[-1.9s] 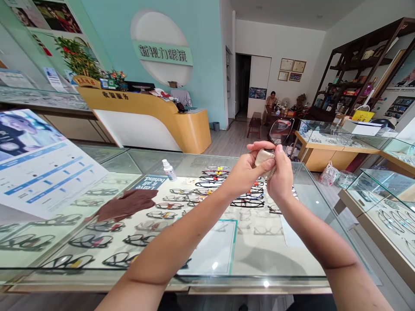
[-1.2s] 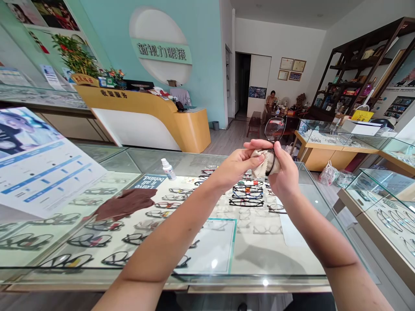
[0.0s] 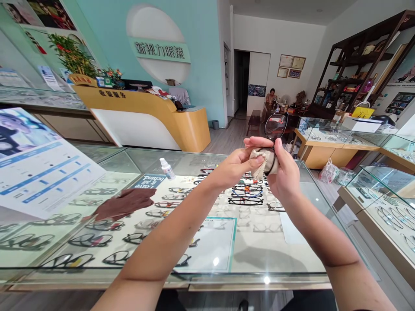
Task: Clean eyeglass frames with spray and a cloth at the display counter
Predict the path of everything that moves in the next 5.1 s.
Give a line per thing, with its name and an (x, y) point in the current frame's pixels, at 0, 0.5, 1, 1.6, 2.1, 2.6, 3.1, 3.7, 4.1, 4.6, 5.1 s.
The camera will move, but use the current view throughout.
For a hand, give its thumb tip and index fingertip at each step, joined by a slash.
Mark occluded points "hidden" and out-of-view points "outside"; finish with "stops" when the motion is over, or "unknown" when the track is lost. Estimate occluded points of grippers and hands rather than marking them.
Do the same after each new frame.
black-framed eyeglasses: (274, 140) (279, 143) (284, 134) (276, 149) (274, 158) (258, 136) (254, 129) (256, 131) (256, 131) (248, 124) (252, 127)
beige cleaning cloth: (263, 162) (262, 164) (257, 155) (234, 168) (238, 153) (216, 145) (210, 144) (210, 145) (209, 142) (200, 139) (204, 142)
left hand: (271, 157)/(266, 163) (280, 158)/(272, 162) (258, 136)/(254, 152) (240, 126)/(227, 147) (271, 165)/(259, 131) (251, 148)/(227, 111) (247, 142)/(220, 114) (250, 142)/(225, 118) (247, 141)/(226, 118) (240, 136)/(215, 112) (244, 137)/(218, 114)
right hand: (279, 130)/(248, 143) (280, 143)/(246, 142) (297, 119)/(265, 136) (278, 136)/(267, 172) (274, 151)/(271, 186) (316, 128)/(300, 145) (274, 147)/(289, 129) (275, 147)/(291, 135) (272, 148)/(292, 137) (289, 146)/(301, 123) (292, 145)/(301, 132)

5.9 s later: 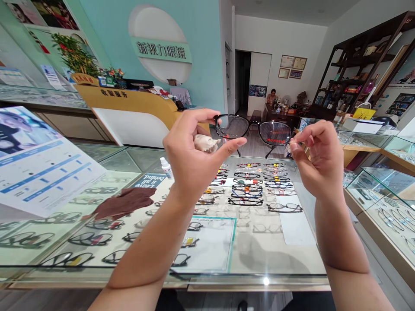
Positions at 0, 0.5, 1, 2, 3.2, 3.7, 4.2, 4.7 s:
black-framed eyeglasses: (254, 129) (254, 129) (256, 130) (259, 131) (260, 133) (259, 134) (258, 134) (263, 136)
beige cleaning cloth: (206, 143) (206, 143) (207, 145) (210, 148) (214, 150) (216, 144) (216, 144) (219, 151)
left hand: (245, 141)/(220, 115) (244, 140)/(220, 116) (246, 141)/(220, 119) (251, 144)/(225, 119) (256, 145)/(226, 124) (250, 140)/(231, 120) (249, 140)/(230, 119) (257, 149)/(227, 123)
right hand: (290, 142)/(297, 143) (292, 145)/(310, 148) (291, 147)/(304, 147) (290, 149)/(295, 124) (291, 151)/(282, 132) stops

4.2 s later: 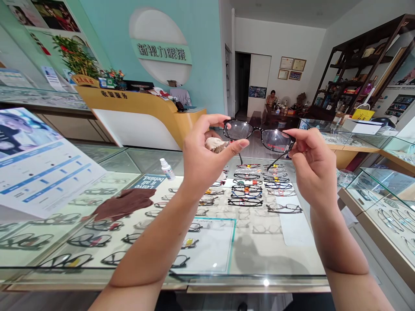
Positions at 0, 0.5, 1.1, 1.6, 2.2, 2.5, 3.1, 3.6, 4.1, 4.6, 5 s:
black-framed eyeglasses: (257, 135) (262, 136) (263, 137) (262, 137) (265, 139) (266, 139) (263, 138) (262, 137) stops
beige cleaning cloth: (216, 145) (218, 152) (220, 150) (221, 149) (219, 155) (219, 155) (219, 151) (219, 150) (219, 149) (216, 151) (220, 154)
left hand: (249, 141)/(230, 121) (256, 150)/(227, 124) (255, 150)/(229, 119) (255, 147)/(231, 119) (255, 153)/(226, 120) (255, 154)/(225, 120) (254, 148)/(228, 118) (254, 149)/(229, 118) (253, 148)/(230, 120) (251, 148)/(221, 117) (252, 150)/(224, 118)
right hand: (294, 152)/(281, 135) (293, 152)/(281, 134) (294, 154)/(284, 133) (294, 156)/(285, 133) (296, 150)/(293, 137) (296, 150)/(295, 140) (296, 150)/(294, 140) (297, 151)/(294, 141) (295, 152)/(292, 140) (297, 133)/(284, 125) (293, 128)/(275, 131)

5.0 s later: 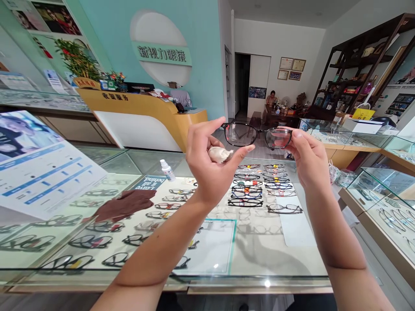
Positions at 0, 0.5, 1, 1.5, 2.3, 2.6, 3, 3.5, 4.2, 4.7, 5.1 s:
black-framed eyeglasses: (261, 136) (259, 133) (259, 134) (278, 146) (280, 191) (281, 194) (281, 198) stops
beige cleaning cloth: (220, 155) (222, 150) (227, 164) (237, 198) (222, 155) (223, 154) (225, 154) (227, 155) (227, 155) (229, 158) (233, 164)
left hand: (252, 150)/(223, 119) (254, 147)/(228, 118) (253, 141)/(227, 117) (268, 140)/(267, 158) (243, 155)/(235, 155) (244, 155)/(234, 156) (247, 154)/(237, 157) (244, 156)/(239, 157) (244, 155)/(238, 157) (239, 161)/(240, 161) (245, 163)/(246, 168)
right hand: (292, 128)/(275, 131) (294, 128)/(274, 131) (296, 127)/(272, 137) (266, 157)/(261, 144) (285, 187)/(290, 186) (283, 197)/(287, 194) (286, 199)/(283, 199) (285, 199)/(282, 200) (286, 188)/(285, 192) (285, 190)/(281, 191) (286, 182)/(283, 181)

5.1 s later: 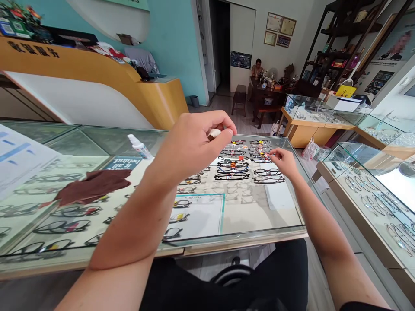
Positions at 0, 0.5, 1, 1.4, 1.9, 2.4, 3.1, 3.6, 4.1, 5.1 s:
beige cleaning cloth: (215, 133) (211, 188) (215, 193) (211, 194) (212, 194) (214, 196) (214, 197) (215, 193) (226, 172) (223, 171)
clear pink-framed eyeglasses: (263, 157) (266, 156) (249, 166) (245, 170) (245, 169) (246, 173) (248, 177) (253, 178) (264, 179) (263, 162)
left hand: (228, 132)/(230, 138) (238, 166)/(232, 172) (239, 175)/(236, 177) (246, 173)/(236, 172) (245, 168)/(239, 167) (244, 172)/(238, 173) (240, 173)/(237, 174) (239, 173)/(238, 174) (233, 174)/(235, 175) (234, 165)/(237, 169)
right hand: (271, 156)/(268, 156) (264, 159)/(266, 156) (249, 168)/(251, 168) (250, 171)/(246, 174) (249, 171)/(245, 172) (248, 171)/(250, 170) (247, 175)/(249, 180) (253, 175)/(256, 179) (263, 175)/(267, 179) (265, 157)/(268, 162)

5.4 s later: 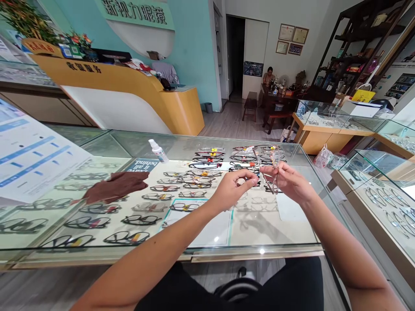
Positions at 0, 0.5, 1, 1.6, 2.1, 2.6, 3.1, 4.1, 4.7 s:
beige cleaning cloth: (239, 183) (228, 204) (229, 202) (230, 198) (219, 184) (181, 164) (175, 164) (209, 166) (223, 193)
clear pink-framed eyeglasses: (274, 171) (270, 179) (275, 175) (295, 158) (301, 158) (306, 151) (304, 152) (302, 150) (279, 157)
small white spray bottle: (158, 151) (158, 151) (158, 151) (158, 151) (158, 151) (159, 149) (159, 148) (204, 144) (219, 167)
left hand: (258, 180)/(257, 183) (255, 175)/(252, 173) (249, 167)/(246, 170) (246, 163)/(246, 166) (229, 151)/(228, 153) (163, 140)/(152, 135) (171, 144)/(164, 144) (211, 131)/(208, 140) (223, 164)/(222, 169)

